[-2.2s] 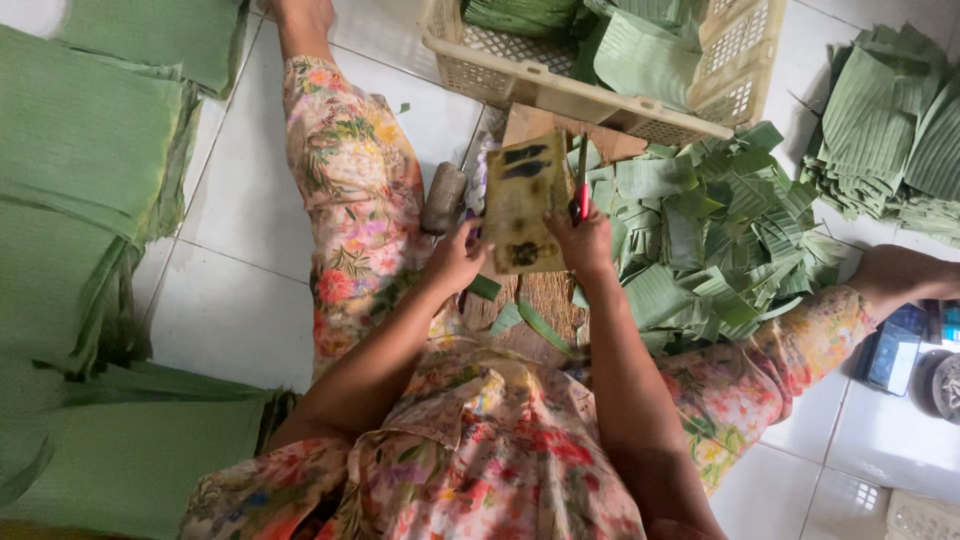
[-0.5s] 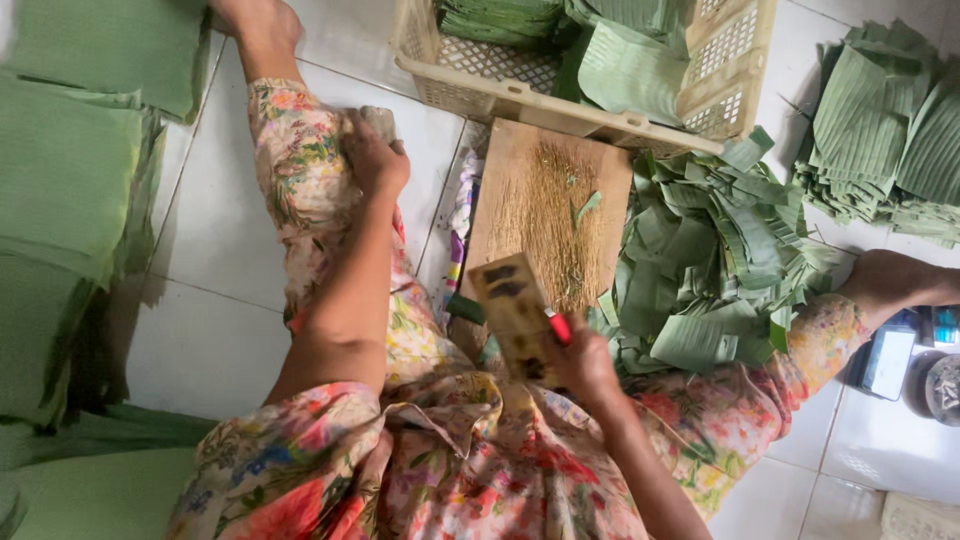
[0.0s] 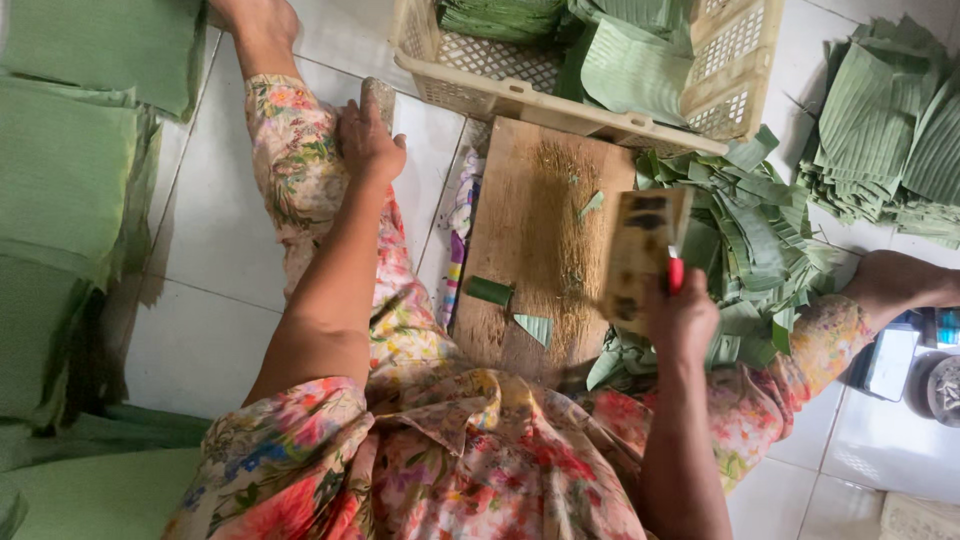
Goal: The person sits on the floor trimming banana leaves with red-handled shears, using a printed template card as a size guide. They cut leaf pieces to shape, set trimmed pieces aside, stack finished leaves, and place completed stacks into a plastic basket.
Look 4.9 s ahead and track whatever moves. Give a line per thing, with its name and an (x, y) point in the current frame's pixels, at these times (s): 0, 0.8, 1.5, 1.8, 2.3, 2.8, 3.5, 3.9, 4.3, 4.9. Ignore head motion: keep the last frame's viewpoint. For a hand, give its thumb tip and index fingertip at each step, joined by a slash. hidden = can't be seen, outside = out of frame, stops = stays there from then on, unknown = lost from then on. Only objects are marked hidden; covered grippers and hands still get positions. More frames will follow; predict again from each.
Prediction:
yellow printed template card: (645, 258) (564, 242) stops
red-handled utility knife: (674, 267) (591, 242) (519, 244) (519, 244) (519, 244) (519, 244) (519, 244) (519, 244) hidden hidden
stack of untrimmed banana leaves: (864, 120) (864, 120) (864, 120) (864, 120) (858, 129) (866, 125) (924, 131) (895, 168) (581, 233) (553, 289)
left hand: (406, 132)/(362, 77) (429, 205)/(406, 161) (492, 235)/(469, 197) (481, 243)/(457, 202) (479, 251)/(457, 207) (481, 251)/(456, 207) (503, 241)/(473, 198) (614, 272)/(609, 212) (549, 249)/(586, 217) (517, 286)/(511, 257)
right hand: (653, 276)/(677, 288) (581, 253)/(594, 234) (782, 171)/(797, 160) (829, 149)/(871, 141) (785, 185)/(853, 154) (808, 207)/(882, 154) (875, 198)/(885, 181) (831, 267)/(861, 220) (521, 344)/(583, 266) (575, 324)/(572, 307)

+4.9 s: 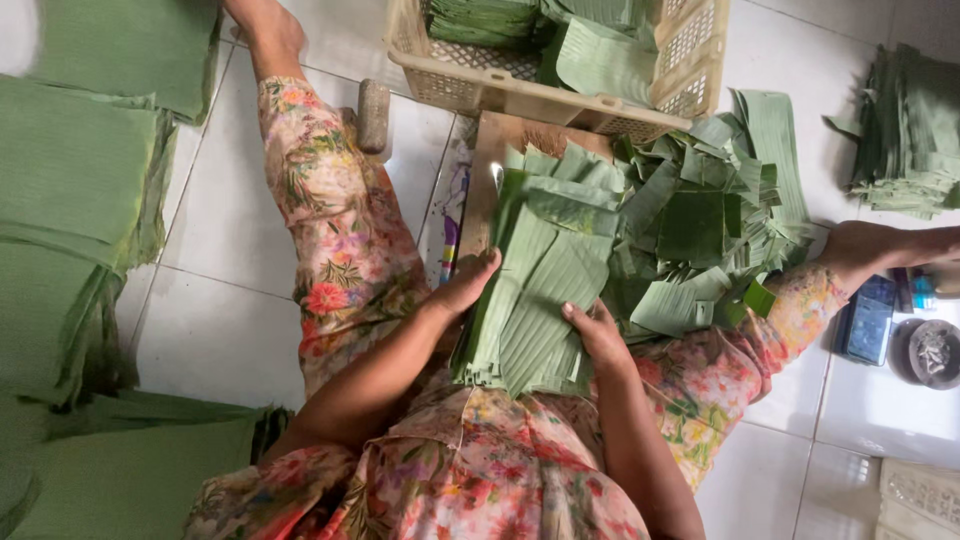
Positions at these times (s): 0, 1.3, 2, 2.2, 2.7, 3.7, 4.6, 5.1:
red-handled utility knife: hidden hidden hidden hidden hidden hidden (514, 268) (519, 289)
stack of untrimmed banana leaves: (543, 270) (545, 246) (495, 160) (496, 155) (504, 195) (511, 181) (509, 166) (509, 166)
left hand: (510, 273)/(503, 249) (512, 254)/(515, 250) (484, 204)/(482, 191) (497, 220)/(488, 197) (413, 168)/(443, 177) (523, 274)/(509, 266) (483, 300)/(474, 285) (522, 286)/(529, 280)
right hand: (567, 308)/(564, 294) (629, 263)/(582, 258) (653, 268)/(599, 231) (567, 260)/(588, 229) (574, 234)/(590, 206) (568, 228)/(590, 193) (508, 292)/(520, 266) (520, 334)/(530, 313)

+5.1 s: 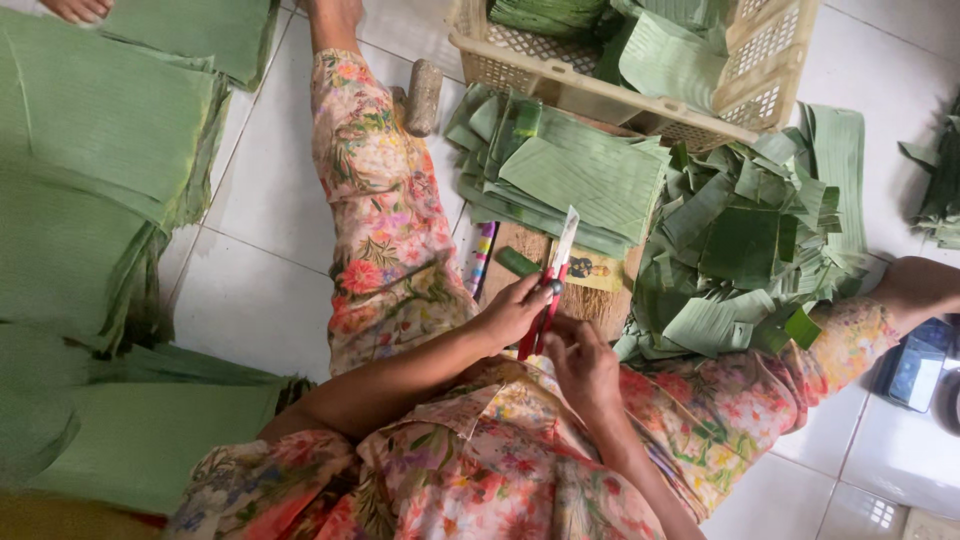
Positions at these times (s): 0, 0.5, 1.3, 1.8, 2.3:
red-handled utility knife: (549, 288) (568, 196) (587, 217) (598, 238) (607, 229)
left hand: (553, 286)/(560, 281) (554, 213)/(569, 208) (571, 239)/(555, 219) (595, 244)/(573, 242) (595, 254)/(589, 224)
right hand: (547, 335)/(559, 315) (563, 226)/(571, 215) (600, 226)/(587, 223) (616, 244)/(604, 233) (618, 234)/(600, 220)

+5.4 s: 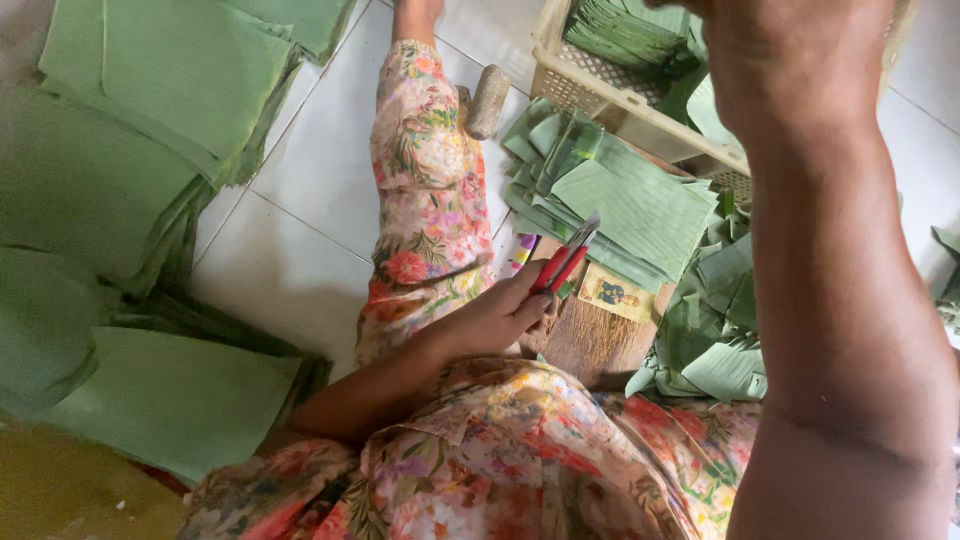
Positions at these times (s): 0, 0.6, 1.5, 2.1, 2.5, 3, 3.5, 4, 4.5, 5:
red-handled utility knife: (561, 262) (550, 246) (633, 283) (707, 314) (643, 301) (626, 300) (621, 301) (616, 306) (612, 307) (613, 315)
small red knife end cap: hidden hidden (649, 324) (721, 338) (690, 332) (678, 333) (678, 327) (674, 321) (659, 318) (658, 330)
thin silvery blade strip: hidden (631, 291) (589, 354) stops
left hand: (548, 300)/(559, 280) (539, 287)/(551, 262) (606, 323)/(623, 303) (668, 360)/(704, 302) (615, 340)/(638, 305) (608, 335)/(607, 319) (605, 338)/(603, 324) (598, 335)/(605, 316) (600, 324)/(594, 326) (601, 327)/(599, 331)
right hand: outside (666, 322)/(664, 314) (652, 333)/(653, 313) (727, 348)/(740, 325) (695, 342)/(703, 321) (684, 342)/(691, 323) (688, 340)/(692, 322) (683, 332)/(690, 318) (673, 325)/(672, 311) (676, 330)/(669, 315)

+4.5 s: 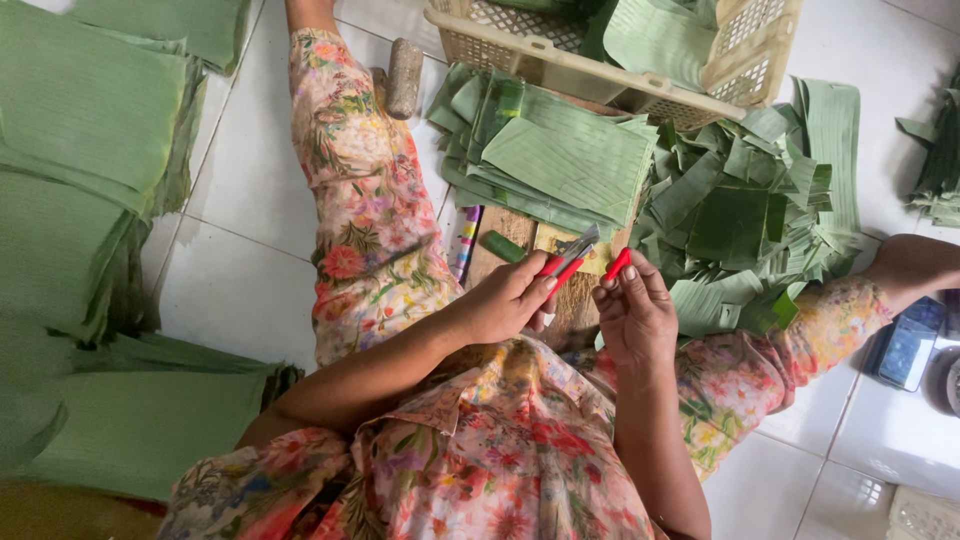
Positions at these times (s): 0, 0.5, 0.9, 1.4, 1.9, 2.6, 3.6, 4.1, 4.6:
red-handled utility knife: (562, 264) (564, 272) (566, 263) (578, 251) (578, 256) (579, 249) (686, 206) (727, 180) (713, 161)
small red knife end cap: (617, 266) (616, 278) (629, 263) (635, 236) (624, 240) (639, 228) (751, 197) (875, 162) (850, 111)
left hand: (553, 283)/(550, 287) (553, 286)/(554, 290) (549, 276)/(555, 276) (560, 268)/(573, 246) (559, 273)/(565, 258) (559, 267)/(569, 248) (615, 233)/(647, 198) (656, 216)/(689, 170) (642, 198)/(659, 168)
right hand: (632, 270)/(629, 257) (633, 275)/(625, 261) (630, 269)/(632, 249) (651, 232)/(645, 226) (642, 234)/(635, 226) (659, 229)/(659, 215) (921, 216)/(892, 221) (860, 195)/(850, 184) (823, 167)/(832, 142)

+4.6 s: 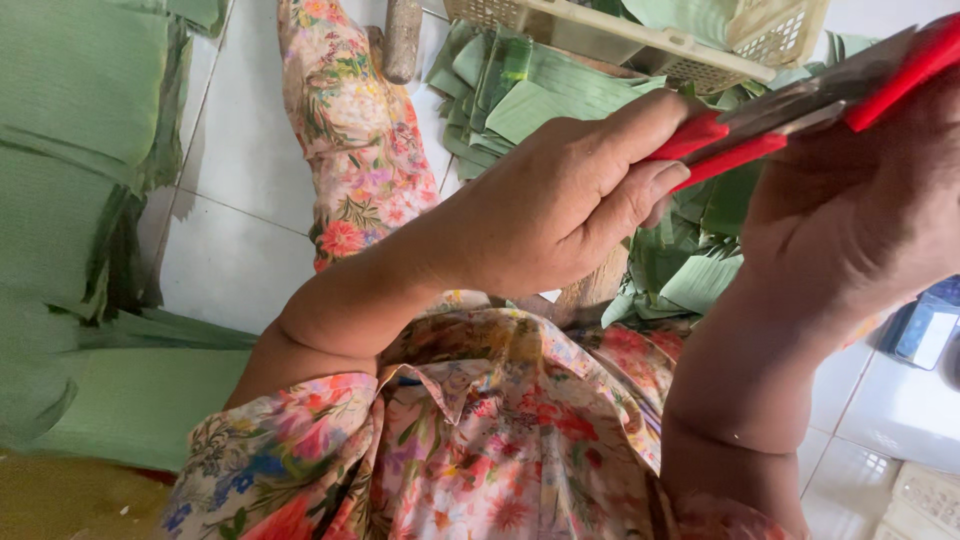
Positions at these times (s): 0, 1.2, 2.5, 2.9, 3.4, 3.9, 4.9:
red-handled utility knife: (742, 135) (544, 263) (537, 274) (532, 276) (528, 276) (523, 275) (532, 257)
small red knife end cap: (907, 75) (589, 243) (566, 248) (558, 252) (554, 254) (554, 240) (557, 236)
left hand: (659, 176)/(680, 142) (527, 277)/(536, 269) (529, 287)/(524, 289) (527, 287)/(526, 292) (525, 289)/(526, 292) (538, 269)/(533, 276) (544, 258)/(538, 267)
right hand: (870, 141)/(882, 111) (601, 245)/(606, 234) (578, 245)/(572, 251) (569, 247)/(567, 254) (564, 251)/(553, 258) (567, 237)/(563, 245) (566, 232)/(559, 242)

